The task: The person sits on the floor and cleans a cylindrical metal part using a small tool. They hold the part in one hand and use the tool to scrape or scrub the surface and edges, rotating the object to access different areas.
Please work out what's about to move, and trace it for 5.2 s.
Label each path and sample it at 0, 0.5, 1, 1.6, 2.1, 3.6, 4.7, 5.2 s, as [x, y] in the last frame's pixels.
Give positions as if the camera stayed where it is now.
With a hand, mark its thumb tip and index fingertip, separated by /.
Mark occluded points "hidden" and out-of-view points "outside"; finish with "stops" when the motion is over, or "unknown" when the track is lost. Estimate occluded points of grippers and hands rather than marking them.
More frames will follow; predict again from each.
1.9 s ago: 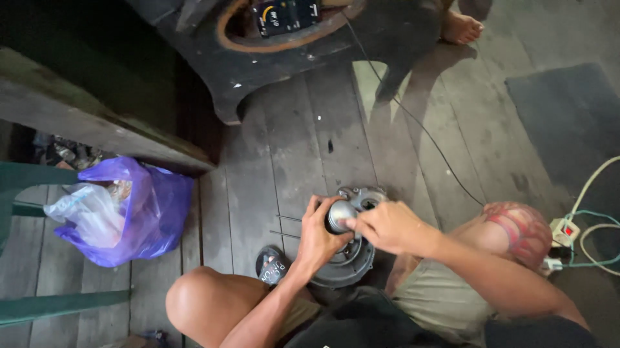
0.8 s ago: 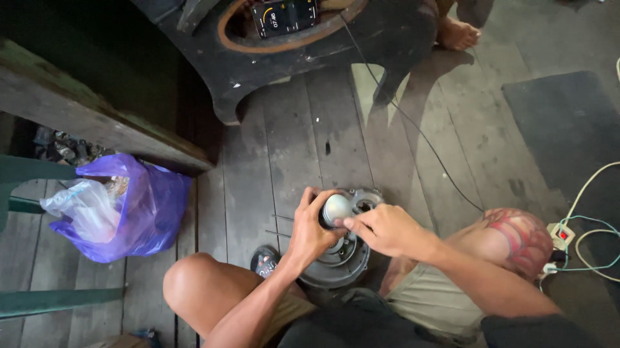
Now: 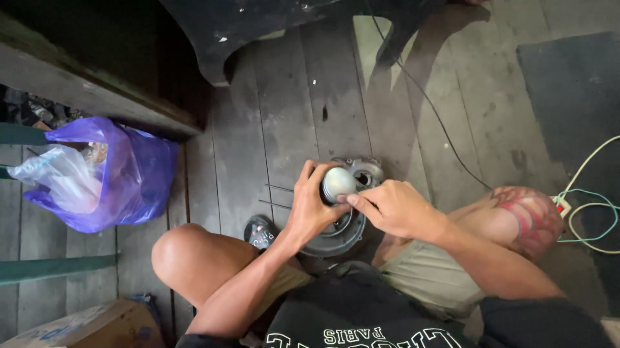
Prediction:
silver metal piston: [338, 187] [337, 182] [331, 189] [336, 187] [335, 192] [339, 175] [345, 184] [344, 207]
small reddish brush: [344, 198] [350, 187] [356, 177] [362, 184] [360, 188] [360, 165] [365, 177] [356, 217]
left hand: [348, 203]/[343, 166] [353, 195]/[339, 160] [338, 172]/[343, 179] [357, 215]/[347, 184] [357, 214]/[341, 183] [328, 147]/[352, 163] [334, 152]/[358, 169] [329, 175]/[353, 193]
right hand: [346, 197]/[375, 216] [354, 187]/[378, 206] [359, 176]/[362, 189] [362, 185]/[346, 168] [361, 190]/[359, 173] [362, 168]/[364, 161] [367, 181]/[378, 178] [354, 223]/[379, 222]

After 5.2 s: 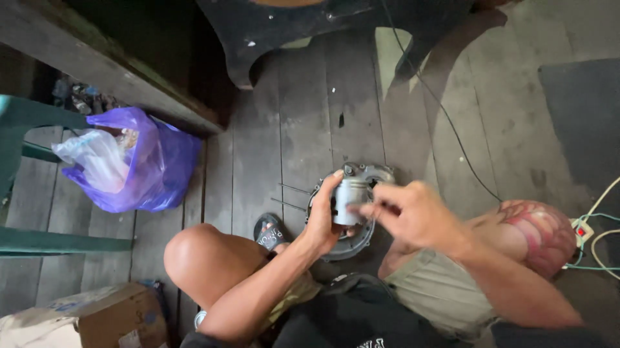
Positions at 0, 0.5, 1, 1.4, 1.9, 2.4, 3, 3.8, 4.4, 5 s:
silver metal piston: [351, 201] [347, 203] [351, 190] [344, 178] [344, 175] [337, 172] [343, 178] [347, 177] [340, 178] [343, 184]
small reddish brush: [361, 209] [356, 213] [364, 188] [374, 190] [367, 173] [365, 177] [364, 175] [369, 172] [360, 188] [372, 169]
left hand: [338, 168]/[360, 188] [341, 180]/[352, 183] [379, 216]/[355, 173] [358, 183]/[355, 165] [335, 149]/[358, 160] [330, 145]/[354, 151] [345, 151]/[358, 164] [345, 153]/[354, 160] [330, 152]/[356, 157] [334, 158]/[357, 163]
right hand: [359, 214]/[384, 215] [352, 218]/[375, 220] [353, 188]/[371, 191] [353, 188]/[374, 194] [364, 173]/[386, 186] [365, 176]/[382, 195] [370, 177]/[373, 190] [368, 180]/[368, 168] [360, 191]/[360, 190] [375, 173]/[379, 170]

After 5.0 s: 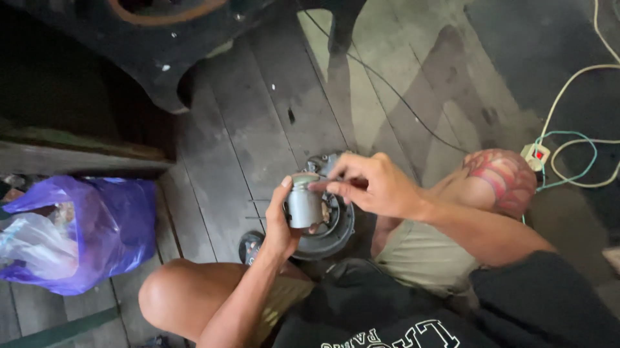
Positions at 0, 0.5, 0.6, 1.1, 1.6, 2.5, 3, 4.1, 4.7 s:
silver metal piston: [304, 201] [305, 201] [306, 202] [309, 198] [308, 196] [319, 192] [308, 196] [310, 197] [314, 197]
small reddish brush: [325, 186] [328, 191] [321, 211] [329, 201] [331, 197] [322, 202] [326, 208] [337, 180] [337, 182]
left hand: [286, 179]/[313, 174] [285, 181]/[314, 174] [288, 181]/[313, 175] [335, 216]/[317, 175] [337, 213]/[318, 171] [339, 214]/[317, 171] [327, 217]/[315, 176] [332, 212]/[310, 178] [329, 211]/[314, 178]
right hand: [328, 189]/[332, 184] [330, 194]/[338, 192] [324, 217]/[333, 213] [328, 204]/[335, 202] [329, 200]/[324, 176] [325, 203]/[323, 186] [327, 210]/[332, 202] [342, 179]/[350, 185] [344, 184]/[346, 185]

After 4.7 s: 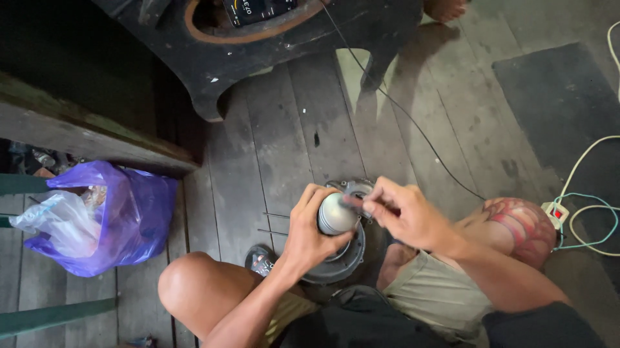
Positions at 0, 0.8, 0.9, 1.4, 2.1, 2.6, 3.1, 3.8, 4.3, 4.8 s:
silver metal piston: [337, 214] [337, 214] [336, 215] [334, 213] [330, 212] [341, 222] [326, 208] stops
small reddish brush: [360, 203] [357, 200] [353, 213] [349, 210] [356, 198] [349, 213] [345, 215] [344, 210] [348, 199] [349, 200]
left hand: [349, 230]/[340, 196] [349, 234]/[340, 195] [347, 235]/[338, 196] [346, 233]/[337, 192] [345, 227]/[335, 189] [344, 238]/[347, 202] [342, 226]/[335, 191] [337, 222]/[329, 190] stops
right hand: [367, 206]/[369, 207] [366, 203]/[367, 202] [360, 215]/[361, 212] [356, 213]/[360, 210] [364, 199]/[366, 199] [353, 214]/[357, 211] [350, 215]/[355, 214] [352, 210]/[355, 212] [356, 197]/[362, 204] [356, 199]/[363, 203]

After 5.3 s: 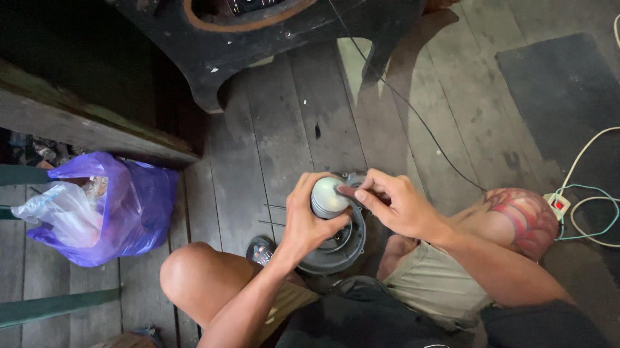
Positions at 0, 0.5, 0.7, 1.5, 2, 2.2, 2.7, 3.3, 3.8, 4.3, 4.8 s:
left hand: [348, 214]/[337, 180] [349, 215]/[338, 183] [346, 215]/[337, 182] [344, 212]/[332, 181] [341, 213]/[325, 181] [345, 214]/[332, 183] [348, 214]/[338, 180] [354, 214]/[335, 177] [355, 210]/[340, 190] [359, 214]/[340, 183] [315, 175]/[347, 190]
right hand: [360, 191]/[364, 198] [360, 193]/[364, 203] [362, 188]/[369, 197] [360, 184]/[370, 196] [366, 197]/[372, 212] [361, 191]/[368, 203] [361, 198]/[368, 206] [362, 183]/[370, 194] [355, 194]/[359, 198] [355, 200]/[343, 180] [357, 197]/[356, 194]

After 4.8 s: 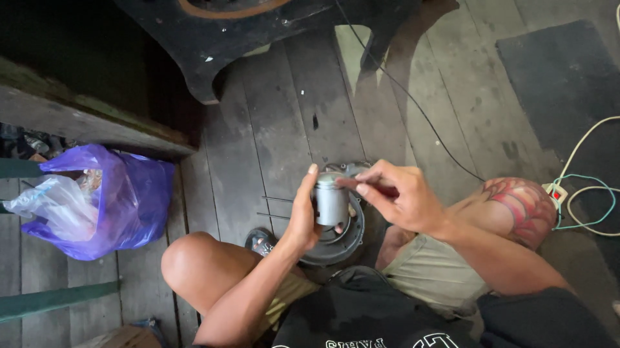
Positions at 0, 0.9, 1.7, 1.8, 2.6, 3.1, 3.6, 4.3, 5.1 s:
small reddish brush: [353, 184] [350, 185] [343, 199] [349, 188] [347, 194] [344, 194] [346, 200] [346, 199] [354, 195]
left hand: [315, 166]/[347, 181] [313, 165]/[341, 181] [312, 162]/[337, 178] [313, 161]/[341, 178] [319, 162]/[337, 177] [319, 164]/[340, 176] [330, 175]/[338, 177] [325, 176]/[343, 182] [335, 181]/[351, 183]
right hand: [358, 187]/[357, 184] [356, 188]/[359, 188] [351, 203]/[349, 199] [354, 192]/[353, 188] [353, 199]/[358, 192] [346, 199]/[351, 196] [350, 204]/[341, 177] [348, 204]/[342, 181] [353, 199]/[350, 181]

